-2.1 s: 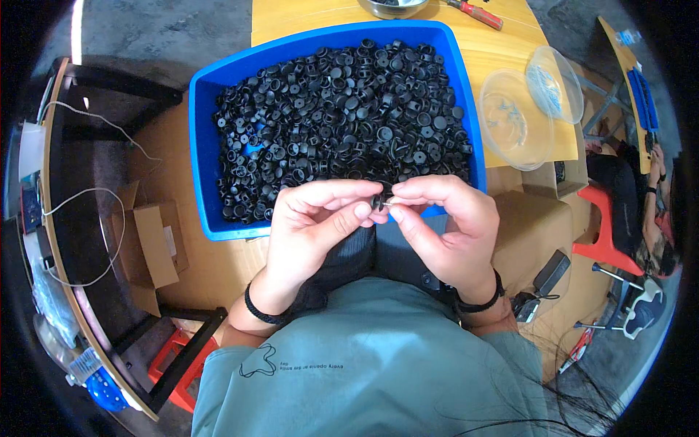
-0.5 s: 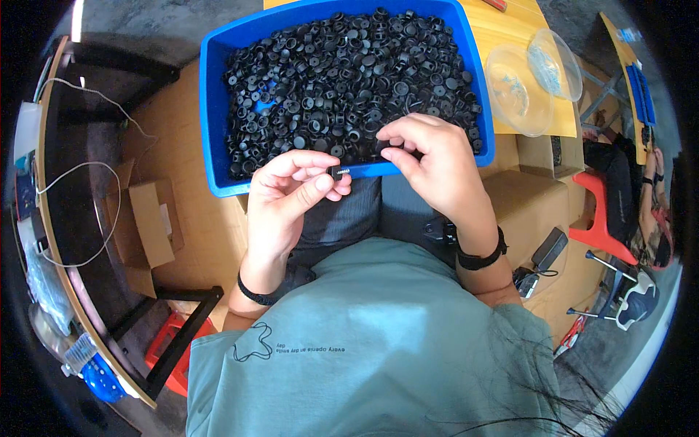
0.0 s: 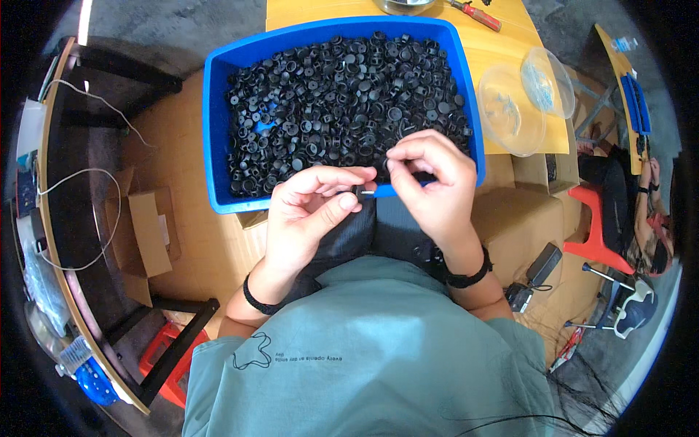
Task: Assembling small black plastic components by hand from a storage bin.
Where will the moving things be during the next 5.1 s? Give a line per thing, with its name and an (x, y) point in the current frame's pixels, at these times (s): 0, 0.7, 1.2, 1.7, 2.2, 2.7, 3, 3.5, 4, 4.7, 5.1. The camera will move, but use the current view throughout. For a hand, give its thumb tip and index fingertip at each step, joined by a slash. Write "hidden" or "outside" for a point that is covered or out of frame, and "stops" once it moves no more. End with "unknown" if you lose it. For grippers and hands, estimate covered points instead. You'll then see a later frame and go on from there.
black plastic plunger button: (358, 193) (354, 185) (371, 214) (385, 222) (386, 223) (389, 221) (390, 220) (384, 213) hidden hidden hidden
small metal spring: (368, 192) (361, 185) (384, 212) hidden hidden hidden hidden hidden hidden hidden hidden
black slotted plastic cap: (389, 166) (392, 173) (396, 207) (396, 216) (400, 220) (401, 219) (399, 217) (391, 209) (389, 227) (285, 203) (174, 204)
left hand: (353, 200)/(360, 176) (342, 192)/(355, 168) (370, 232)/(362, 201) (378, 245)/(369, 222) (376, 239)/(372, 223) unknown
right hand: (396, 160)/(395, 154) (398, 188)/(397, 158) (399, 227)/(392, 190) (400, 238)/(390, 199) (396, 250)/(394, 202) (398, 248)/(395, 202) (396, 245)/(398, 200) (374, 254)/(390, 197) (383, 249)/(392, 208) (494, 129)/(495, 120) (492, 114)/(490, 109)

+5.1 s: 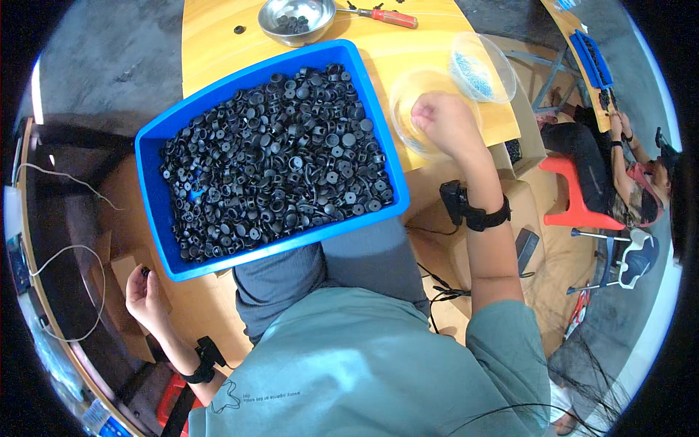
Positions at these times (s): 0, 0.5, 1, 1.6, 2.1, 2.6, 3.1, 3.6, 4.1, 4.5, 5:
black plastic plunger button: hidden hidden hidden hidden (302, 220) (300, 225) (288, 208) (220, 218) (243, 246) (253, 255) (264, 256)
small metal spring: hidden hidden (416, 132) (344, 180) (312, 212) (311, 217) (300, 219) (288, 221) (276, 223) (259, 252) (258, 246)
left hand: (151, 273)/(143, 265) (155, 263)/(147, 254) (246, 231)/(241, 216) (283, 199)/(275, 189) (303, 232)/(302, 209) (303, 241)/(294, 216) (286, 218)/(280, 197) (227, 227)/(215, 207) (251, 259)/(238, 236) (263, 268)/(249, 247) (273, 267)/(262, 251)
right hand: (421, 120)/(418, 116) (422, 134)/(423, 132) (431, 134)/(430, 128) (359, 187)/(360, 182) (316, 216)/(318, 211) (313, 222)/(313, 216) (312, 205)/(311, 195) (300, 221)/(296, 218) (277, 232)/(272, 221) (264, 254)/(257, 246) (272, 255)/(266, 249)

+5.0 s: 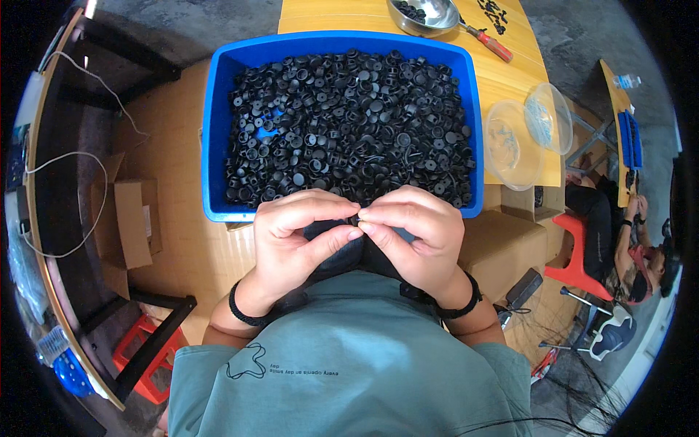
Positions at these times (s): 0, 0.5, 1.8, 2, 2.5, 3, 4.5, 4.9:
black plastic plunger button: (354, 220) (336, 203) (388, 242) (390, 242) (392, 239) hidden hidden hidden
small metal spring: (355, 207) (346, 202) (399, 238) hidden hidden hidden hidden hidden
black slotted plastic cap: hidden (404, 141) (411, 237) (401, 237) (401, 236) (399, 239) hidden hidden
black plastic plunger button: hidden hidden hidden hidden hidden hidden (429, 173) (413, 234)
left hand: (358, 235)/(356, 214) (333, 220)/(329, 191) (382, 257)/(380, 230) (385, 255)/(384, 233) (386, 255)/(385, 235) (386, 258)/(381, 240) (216, 206)/(211, 189) (401, 247)/(406, 220)
right hand: (367, 221)/(367, 213) (409, 155)/(409, 130) (410, 248)/(417, 218) (402, 246)/(409, 224) (404, 246)/(407, 228) (400, 248)/(405, 226) (429, 186)/(437, 172) (416, 247)/(424, 224)

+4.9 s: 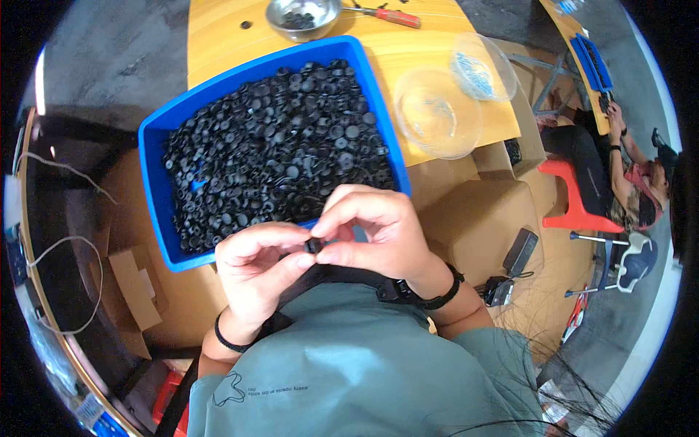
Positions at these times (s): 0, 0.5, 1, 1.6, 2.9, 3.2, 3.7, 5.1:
black plastic plunger button: (313, 246) (278, 239) (294, 246) (289, 257) (268, 253) (275, 252) (279, 250) hidden
small metal spring: hidden hidden (355, 206) (295, 257) (277, 249) (284, 249) hidden hidden
black slotted plastic cap: hidden hidden hidden hidden (281, 238) (293, 242) (288, 244) (185, 244)
left hand: (307, 260)/(301, 235) (277, 249)/(267, 233) (294, 261)/(285, 236) (288, 270)/(281, 247) (270, 264)/(263, 241) (275, 264)/(266, 242) (278, 262)/(270, 244) (183, 253)/(176, 239)
right hand: (321, 257)/(320, 234) (416, 121)/(421, 119) (364, 198)/(365, 192) (301, 264)/(300, 255) (288, 248)/(279, 224) (297, 257)/(289, 227) (291, 259)/(283, 231) (431, 118)/(431, 116)

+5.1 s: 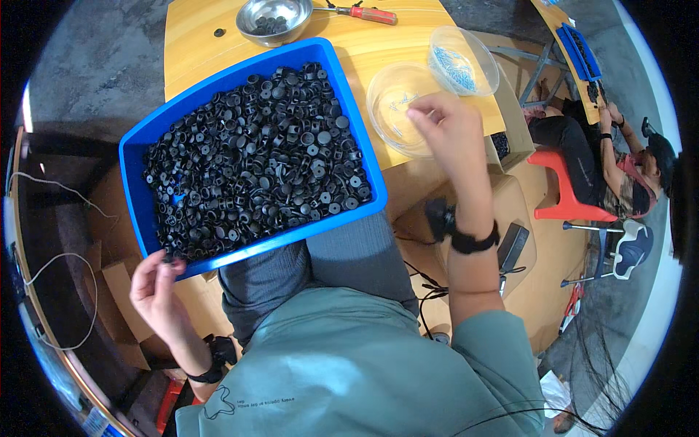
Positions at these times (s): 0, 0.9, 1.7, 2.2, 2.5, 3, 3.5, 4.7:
black plastic plunger button: hidden hidden hidden (256, 236) (248, 246) (260, 248) (228, 257) (256, 254)
small metal spring: hidden hidden hidden (287, 241) (258, 251) (245, 253) (235, 255) (267, 252)
left hand: (167, 267)/(160, 253) (141, 272)/(133, 264) (272, 216)/(276, 204) (245, 251)/(255, 226) (236, 257)/(247, 234) (252, 258)/(257, 235) (228, 269)/(221, 243) (257, 269)/(250, 241)
right hand: (406, 117)/(407, 114) (411, 121)/(412, 118) (420, 110)/(418, 102) (291, 242)/(292, 228) (264, 251)/(264, 241) (266, 255)/(265, 243) (314, 149)/(323, 136) (291, 252)/(278, 222)

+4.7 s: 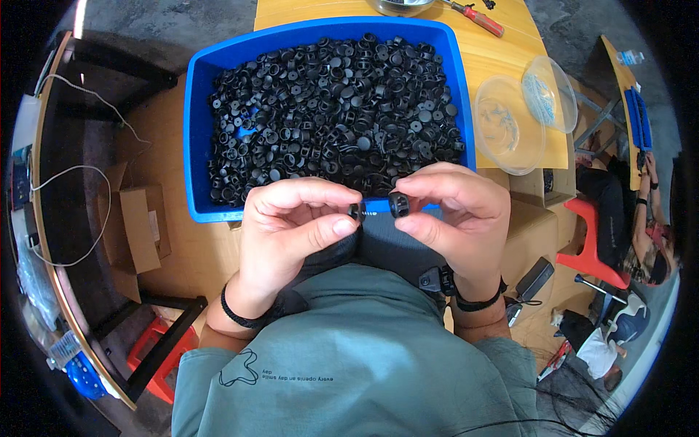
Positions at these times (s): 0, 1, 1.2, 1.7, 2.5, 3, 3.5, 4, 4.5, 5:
black plastic plunger button: (356, 213) (373, 209) (377, 208) hidden hidden hidden hidden hidden hidden hidden
black slotted plastic cap: (399, 204) (388, 207) (387, 208) (376, 207) (214, 193) (165, 190) hidden hidden hidden hidden
black plastic plunger button: hidden hidden hidden hidden hidden hidden hidden (366, 163) (368, 189) (361, 198)
small metal spring: hidden hidden hidden hidden hidden hidden hidden (426, 187) (375, 176) (367, 192)
right hand: (395, 221)/(400, 185) (390, 228)/(390, 185) (387, 226)/(388, 187) (379, 220)/(379, 190) (375, 230)/(375, 204) (498, 137)/(499, 129) (502, 144)/(504, 141) (437, 186)/(442, 168) (380, 184)/(382, 170) (373, 189)/(380, 174)

